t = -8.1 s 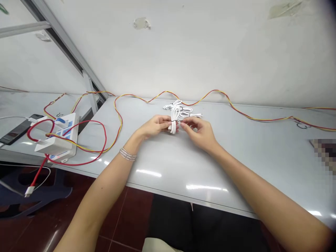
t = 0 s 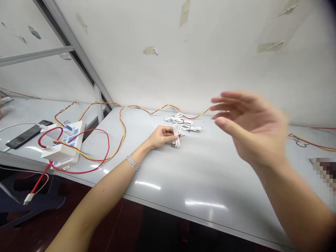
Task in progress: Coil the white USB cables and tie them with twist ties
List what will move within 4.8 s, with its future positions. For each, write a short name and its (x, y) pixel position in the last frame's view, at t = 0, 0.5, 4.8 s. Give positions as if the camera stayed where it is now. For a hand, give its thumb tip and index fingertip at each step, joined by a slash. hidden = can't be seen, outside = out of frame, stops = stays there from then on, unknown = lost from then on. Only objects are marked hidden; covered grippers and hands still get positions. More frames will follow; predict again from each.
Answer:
right hand: (215, 118)/(222, 99) (179, 133)/(181, 134) (207, 149)/(218, 86)

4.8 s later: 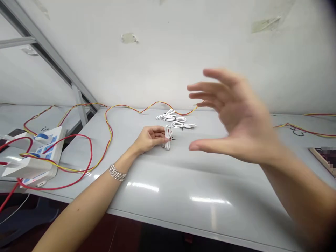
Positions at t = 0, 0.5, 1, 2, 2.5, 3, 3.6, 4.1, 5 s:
coiled white USB cable: (168, 137) (168, 137) (168, 137) (170, 135) (171, 130) (173, 126) (172, 128) stops
left hand: (171, 141)/(170, 133) (171, 141)/(169, 133) (170, 141)/(170, 133) (171, 138)/(166, 131) (171, 133)/(167, 128) (174, 130)/(170, 124) (175, 130)/(171, 123) stops

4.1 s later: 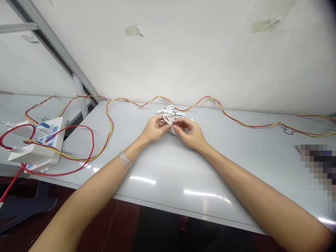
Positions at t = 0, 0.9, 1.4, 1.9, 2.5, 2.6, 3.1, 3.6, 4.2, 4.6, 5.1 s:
left hand: (176, 127)/(174, 118) (175, 127)/(173, 118) (176, 126)/(172, 116) (176, 125)/(172, 116) (177, 128)/(176, 119) (176, 128)/(176, 119) (174, 124)/(172, 117) (173, 123)/(171, 116) (175, 126)/(174, 119) (175, 126)/(172, 119) (174, 125)/(167, 120)

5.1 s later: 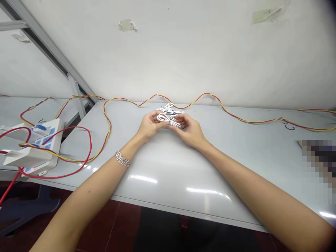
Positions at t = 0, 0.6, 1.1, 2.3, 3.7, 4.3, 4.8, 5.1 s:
coiled white USB cable: (169, 120) (181, 119) (180, 117) (183, 115) stops
coiled white USB cable: (173, 112) (170, 111) (162, 111) (169, 119) (170, 126) (172, 122) (176, 120) (176, 120)
left hand: (172, 123)/(165, 118) (165, 119)/(170, 112) (158, 113)/(160, 114) (175, 128)/(172, 120) (176, 128)/(170, 129) (175, 125)/(172, 116) (174, 122)/(170, 120) (172, 120)/(170, 122)
right hand: (170, 126)/(174, 119) (186, 122)/(188, 119) (184, 119)/(189, 111) (172, 123)/(171, 122) (175, 125)/(174, 125) (173, 124)/(171, 120) (173, 123)/(174, 122) (172, 125)/(174, 122)

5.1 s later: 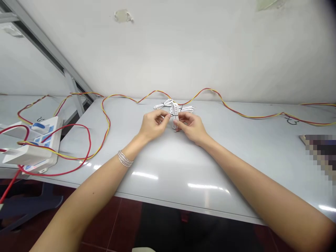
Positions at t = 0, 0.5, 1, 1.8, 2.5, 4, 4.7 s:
coiled white USB cable: (175, 116) (176, 120) (174, 117) (171, 126) (169, 127) (170, 116) (169, 117)
black twist tie: (174, 115) (172, 119) (170, 122) (160, 112) (162, 113) hidden hidden
left hand: (172, 116)/(170, 118) (174, 118)/(170, 123) (169, 120)/(169, 122) (156, 110)/(157, 112) (156, 112)/(157, 105) (172, 116)/(169, 113) (172, 119)/(162, 113)
right hand: (172, 121)/(174, 118) (177, 120)/(174, 117) (171, 125)/(173, 112) (170, 127)/(171, 125) (171, 128)/(169, 123) (174, 118)/(173, 116) (177, 115)/(174, 110)

